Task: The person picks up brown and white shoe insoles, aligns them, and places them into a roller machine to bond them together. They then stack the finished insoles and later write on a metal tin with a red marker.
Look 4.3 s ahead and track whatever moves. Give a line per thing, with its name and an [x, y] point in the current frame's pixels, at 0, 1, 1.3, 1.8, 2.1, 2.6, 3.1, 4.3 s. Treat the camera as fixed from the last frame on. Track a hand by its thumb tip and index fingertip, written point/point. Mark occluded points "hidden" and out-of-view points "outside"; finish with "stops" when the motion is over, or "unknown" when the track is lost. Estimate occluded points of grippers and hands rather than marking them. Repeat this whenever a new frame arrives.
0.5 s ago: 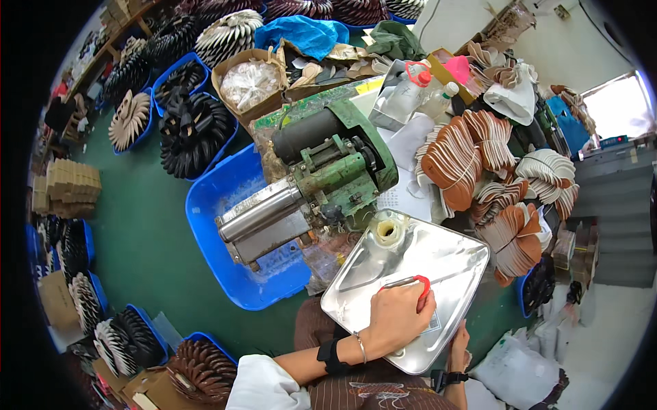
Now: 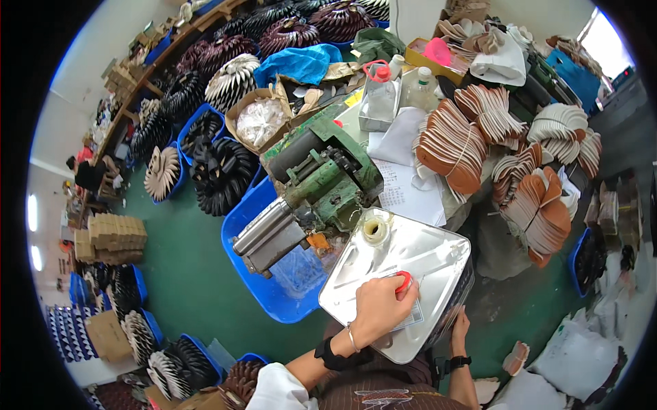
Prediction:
large square metal tin with red handle: [398, 285] [398, 295] [400, 295] [407, 296] [432, 304] [463, 280] [453, 250] [446, 244]
left hand: [416, 284]/[399, 297] [395, 284]/[376, 300] [396, 286]/[377, 303] [405, 289]/[387, 302] [427, 302]/[407, 308] [447, 296]/[438, 293] [449, 262]/[445, 257] [317, 355]/[318, 349]
right hand: [463, 306]/[451, 315] [447, 307]/[439, 317] [445, 308]/[438, 320] [451, 309]/[444, 321] [451, 318]/[445, 324] [438, 345]/[433, 343] [400, 390]/[394, 389] [377, 116]/[394, 89]

